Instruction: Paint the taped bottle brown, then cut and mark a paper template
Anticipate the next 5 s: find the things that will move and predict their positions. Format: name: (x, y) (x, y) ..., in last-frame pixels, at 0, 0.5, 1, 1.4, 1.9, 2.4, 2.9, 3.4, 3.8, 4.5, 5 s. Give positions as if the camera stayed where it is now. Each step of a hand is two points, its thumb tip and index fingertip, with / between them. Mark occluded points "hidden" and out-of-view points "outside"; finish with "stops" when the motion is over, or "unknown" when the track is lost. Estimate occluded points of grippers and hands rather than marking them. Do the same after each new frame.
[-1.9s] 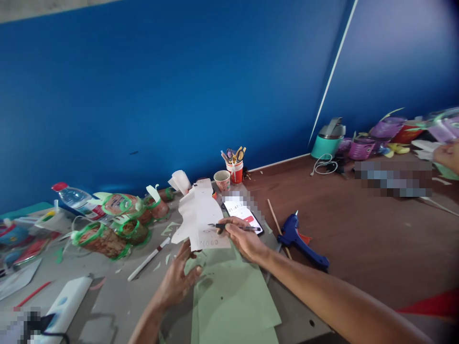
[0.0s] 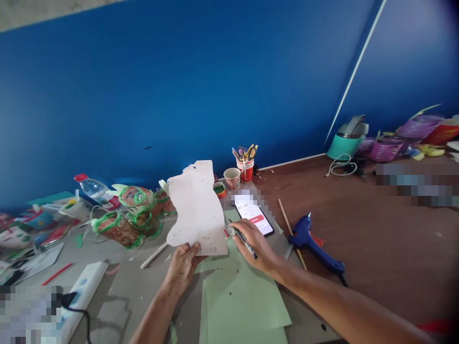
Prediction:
white cut-out paper template: (197, 209) (198, 209) (199, 209) (199, 208) (201, 211) (202, 214) (204, 219) (206, 221) (205, 222) (207, 220) (207, 218)
black and clear pen: (242, 241) (238, 244) (238, 247) (238, 247) (249, 248) (243, 259) (242, 255) (243, 253) (241, 254) (240, 252) (239, 252)
left hand: (203, 242)/(203, 238) (203, 243)/(205, 236) (203, 243)/(207, 238) (203, 244)/(207, 237) (203, 244)/(204, 243) (206, 245)/(210, 246) (208, 244)/(212, 243) (206, 244)/(209, 245) (207, 246)/(210, 246) stops
right hand: (235, 236)/(227, 227) (238, 251)/(225, 232) (241, 244)/(226, 231) (241, 247)/(227, 231) (235, 241)/(230, 233) (230, 258)/(220, 250) (227, 254)/(220, 246) (229, 250)/(222, 244) (227, 253)/(220, 247) (227, 251)/(220, 241) (225, 252)/(218, 248)

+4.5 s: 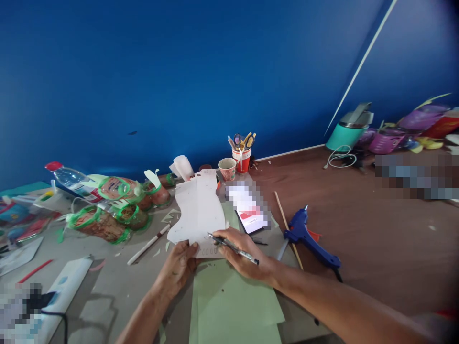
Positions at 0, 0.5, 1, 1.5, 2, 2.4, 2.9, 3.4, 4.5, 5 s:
black and clear pen: (234, 248) (232, 248) (236, 244) (233, 246) (233, 247) (236, 246) (239, 239) (237, 244) (243, 235) (235, 237)
left hand: (202, 243)/(203, 241) (202, 243)/(204, 243) (202, 242)/(203, 242) (202, 243)/(203, 245) (202, 243)/(204, 242) (195, 237)/(196, 239) (196, 240)/(197, 239) (191, 236)/(185, 221) (173, 235)/(167, 229) (202, 249)/(199, 225)
right hand: (220, 248)/(212, 237) (218, 248)/(210, 244) (223, 242)/(217, 239) (220, 245)/(214, 241) (220, 248)/(212, 244) (223, 245)/(215, 237) (228, 236)/(220, 226) (223, 244)/(215, 244) (233, 230)/(225, 228) (223, 236)/(216, 232)

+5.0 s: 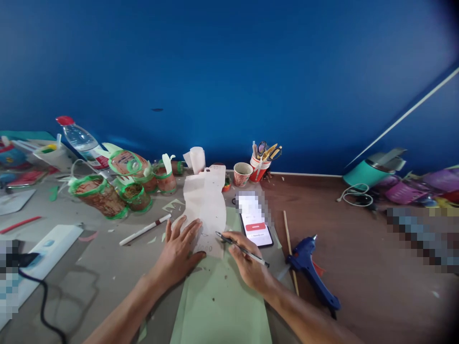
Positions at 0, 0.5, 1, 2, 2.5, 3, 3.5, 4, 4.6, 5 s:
black and clear pen: (242, 249) (244, 254) (243, 253) (242, 250) (241, 251) (239, 254) (234, 257) (232, 258) stops
left hand: (199, 248)/(203, 224) (202, 254)/(204, 226) (195, 245)/(206, 235) (191, 251)/(209, 252) (190, 246)/(204, 247) (194, 250)/(204, 238) stops
right hand: (231, 245)/(223, 237) (228, 248)/(221, 247) (227, 247)/(221, 246) (227, 247)/(221, 247) (226, 247)/(221, 247) (224, 250)/(218, 250) (220, 254)/(213, 253) (219, 258)/(211, 254) stops

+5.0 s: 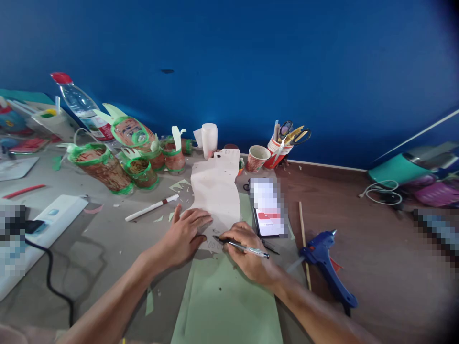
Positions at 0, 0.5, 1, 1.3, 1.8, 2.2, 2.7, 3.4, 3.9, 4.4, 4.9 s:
black and clear pen: (241, 246) (246, 246) (248, 244) (250, 239) (243, 242) (242, 242) (243, 243) (244, 242) (248, 242) stops
right hand: (227, 243)/(218, 241) (232, 243)/(223, 243) (234, 242)/(226, 243) (235, 239)/(227, 237) (228, 242)/(219, 237) (228, 241)/(218, 237) (228, 241)/(218, 238) (232, 242)/(222, 239) (234, 241)/(225, 241) (235, 241)/(228, 241) (234, 239)/(226, 236)

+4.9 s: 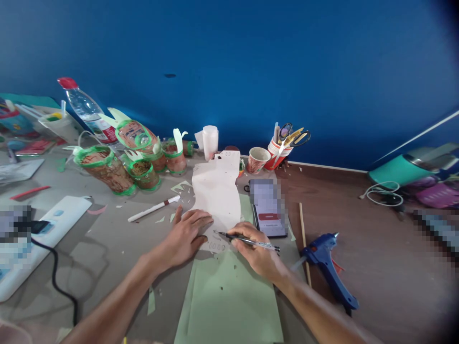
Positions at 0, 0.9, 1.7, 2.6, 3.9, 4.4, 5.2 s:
black and clear pen: (249, 241) (240, 245) (285, 218) (288, 229) (247, 252) (251, 249) (252, 249)
right hand: (234, 240)/(227, 236) (228, 244)/(218, 239) (275, 208)/(272, 191) (267, 220)/(272, 199) (232, 242)/(223, 242) (237, 239)/(228, 242) (238, 239)/(229, 243)

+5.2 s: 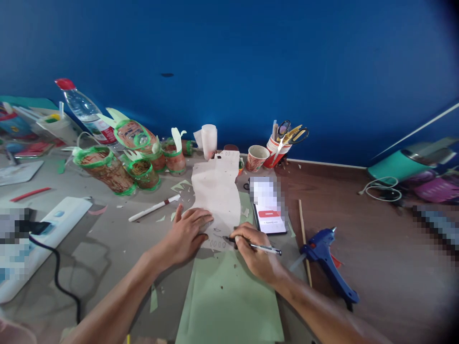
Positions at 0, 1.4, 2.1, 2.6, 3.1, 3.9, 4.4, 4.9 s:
black and clear pen: (252, 245) (290, 270) (297, 275) (297, 275) (297, 275) (297, 275) (297, 275) (293, 255)
left hand: (203, 233)/(214, 221) (198, 220)/(203, 211) (187, 209)/(187, 197) (194, 210)/(194, 199) (205, 228)/(208, 211) stops
right hand: (238, 236)/(229, 241) (239, 237)/(239, 212) (246, 231)/(237, 214) (248, 232)/(240, 233) (245, 232)/(242, 235) (246, 233)/(240, 236) (247, 234)/(241, 236) (256, 231)/(254, 230)

